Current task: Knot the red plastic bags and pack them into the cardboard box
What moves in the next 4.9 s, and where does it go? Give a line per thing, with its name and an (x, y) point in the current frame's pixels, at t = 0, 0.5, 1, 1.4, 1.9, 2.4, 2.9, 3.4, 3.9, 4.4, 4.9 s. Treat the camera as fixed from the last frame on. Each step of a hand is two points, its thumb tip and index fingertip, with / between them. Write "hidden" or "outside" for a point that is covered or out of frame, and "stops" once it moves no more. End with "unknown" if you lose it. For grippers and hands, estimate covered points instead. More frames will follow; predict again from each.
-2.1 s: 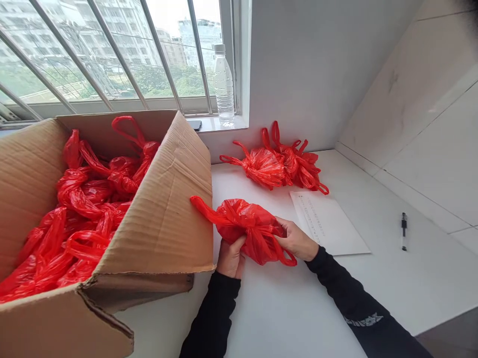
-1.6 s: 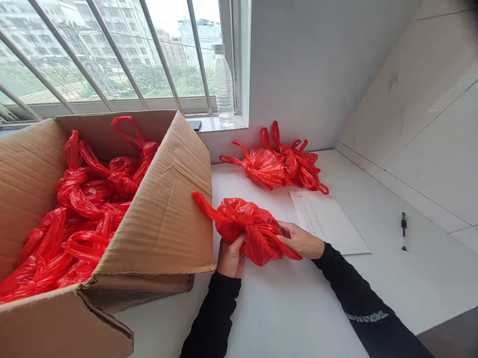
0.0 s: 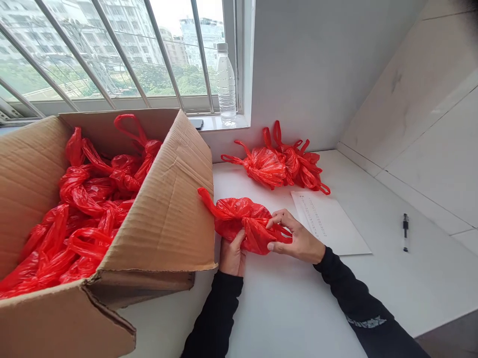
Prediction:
knotted red plastic bag: (247, 223) (245, 221) (248, 216) (258, 226) (278, 227) (160, 139) (148, 157) stops
knotted red plastic bag: (265, 166) (265, 166) (265, 166) (265, 166) (265, 166) (265, 166) (265, 166) (264, 175) (272, 202) (258, 245) (260, 246)
left hand: (249, 225)/(242, 211) (253, 227)/(243, 210) (250, 224)/(247, 209) (262, 233)/(254, 221) (254, 245)/(253, 223) (247, 237)/(249, 225) (251, 237)/(251, 225) (252, 234)/(253, 223) (232, 223)/(242, 213) (251, 228)/(252, 216) (255, 227)/(254, 218)
right hand: (270, 245)/(270, 230) (268, 240)/(266, 229) (265, 242)/(267, 212) (267, 238)/(267, 212) (276, 217)/(274, 208) (117, 105)/(132, 112) (143, 117)/(155, 112) (241, 168)/(244, 167) (268, 175)/(267, 181) (268, 226)/(267, 208) (271, 223)/(267, 214)

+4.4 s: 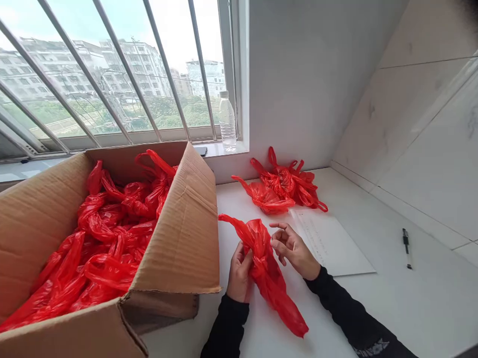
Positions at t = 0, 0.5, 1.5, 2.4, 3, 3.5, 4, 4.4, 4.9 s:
knotted red plastic bag: (264, 266) (266, 268) (269, 270) (274, 278) (269, 270) (268, 268) (269, 260) (265, 252) (262, 253)
left hand: (256, 249)/(256, 236) (259, 248)/(259, 238) (258, 249)/(256, 237) (270, 261)/(267, 247) (263, 251)/(261, 243) (257, 249)/(254, 240) (261, 252)/(259, 240) (257, 247)/(252, 233) (259, 249)/(251, 237)
right hand: (272, 246)/(270, 228) (274, 243)/(270, 234) (274, 253)/(273, 241) (276, 241)/(272, 238) (274, 251)/(279, 250) (276, 255)/(271, 242) (273, 244)/(275, 233) (269, 247)/(267, 236) (269, 252)/(267, 230)

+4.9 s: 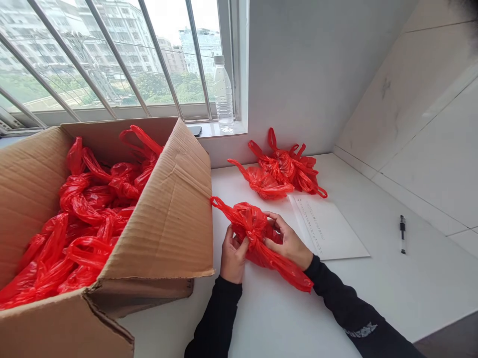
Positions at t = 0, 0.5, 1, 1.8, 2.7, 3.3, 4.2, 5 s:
knotted red plastic bag: (257, 237) (261, 237) (265, 237) (261, 240) (254, 235) (270, 232) (260, 235) (263, 236)
left hand: (253, 234)/(246, 221) (256, 234)/(250, 221) (258, 236)/(256, 224) (253, 232)/(249, 221) (252, 232)/(243, 219) (250, 231)/(249, 221) (256, 235)/(243, 218) (262, 237)/(249, 216)
right hand: (263, 236)/(262, 215) (266, 228)/(264, 216) (269, 225)/(267, 213) (266, 230)/(263, 215) (274, 225)/(267, 213) (276, 219)/(273, 211) (270, 226)/(266, 215) (273, 224)/(269, 214)

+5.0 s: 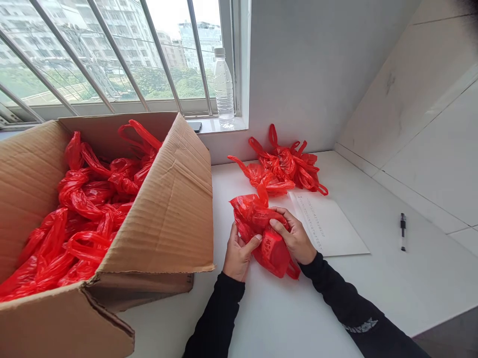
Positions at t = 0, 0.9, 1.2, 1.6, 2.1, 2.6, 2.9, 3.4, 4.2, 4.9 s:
knotted red plastic bag: (262, 233) (251, 222) (249, 218) (249, 217) (254, 213) (250, 235) (253, 234) (255, 231) (261, 233) (249, 228)
left hand: (262, 234)/(249, 213) (266, 240)/(253, 219) (259, 234)/(249, 218) (255, 227)/(252, 220) (247, 224)/(253, 219) (236, 222)/(248, 213) (242, 221)/(255, 216) (255, 229)/(256, 223) (258, 232)/(259, 221) (248, 226)/(245, 217)
right hand: (273, 221)/(268, 211) (269, 225)/(264, 223) (264, 234)/(259, 218) (265, 230)/(260, 213) (279, 229)/(265, 218) (268, 233)/(263, 219) (268, 228)/(265, 225) (264, 231)/(263, 227) (270, 222)/(264, 219) (265, 237)/(268, 220)

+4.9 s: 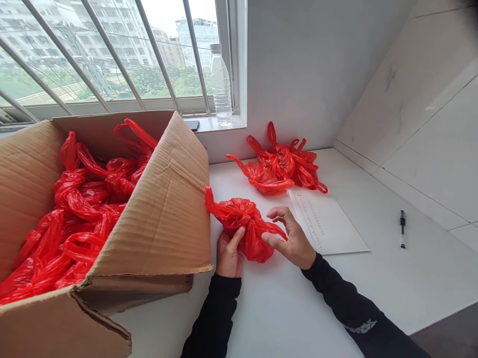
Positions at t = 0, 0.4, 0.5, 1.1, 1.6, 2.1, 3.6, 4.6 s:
knotted red plastic bag: (248, 228) (246, 222) (246, 221) (245, 221) (241, 217) (239, 216) (246, 217) (250, 218)
left hand: (247, 226)/(244, 216) (244, 236)/(243, 218) (250, 237)/(245, 217) (253, 236)/(245, 215) (253, 232)/(245, 213) (253, 229)/(245, 212) (249, 226)/(245, 212) (253, 231)/(250, 214)
right hand: (264, 236)/(266, 219) (263, 243)/(254, 227) (264, 240)/(256, 224) (265, 237)/(258, 217) (259, 239)/(258, 221) (266, 232)/(260, 228) (262, 230)/(258, 214) (262, 229)/(264, 223)

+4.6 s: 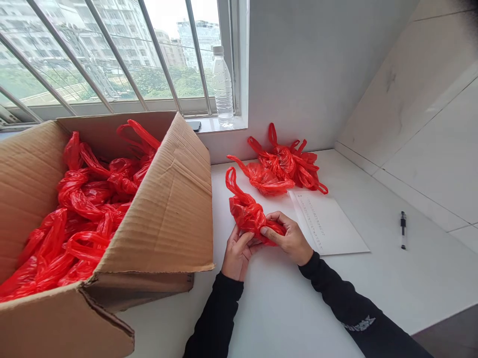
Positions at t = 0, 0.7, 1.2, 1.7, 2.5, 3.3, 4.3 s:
knotted red plastic bag: (251, 218) (251, 218) (247, 221) (248, 223) (258, 225) (256, 227) (249, 227)
left hand: (254, 231)/(251, 214) (251, 231)/(251, 215) (238, 221)/(248, 212) (247, 224)/(247, 213) (263, 233)/(263, 227) (252, 226)/(250, 213) (243, 223)/(241, 211)
right hand: (263, 229)/(265, 223) (265, 230)/(265, 228) (267, 239)/(259, 234) (265, 239)/(256, 222) (270, 222)/(272, 225) (271, 225)/(270, 217) (270, 247)/(257, 231)

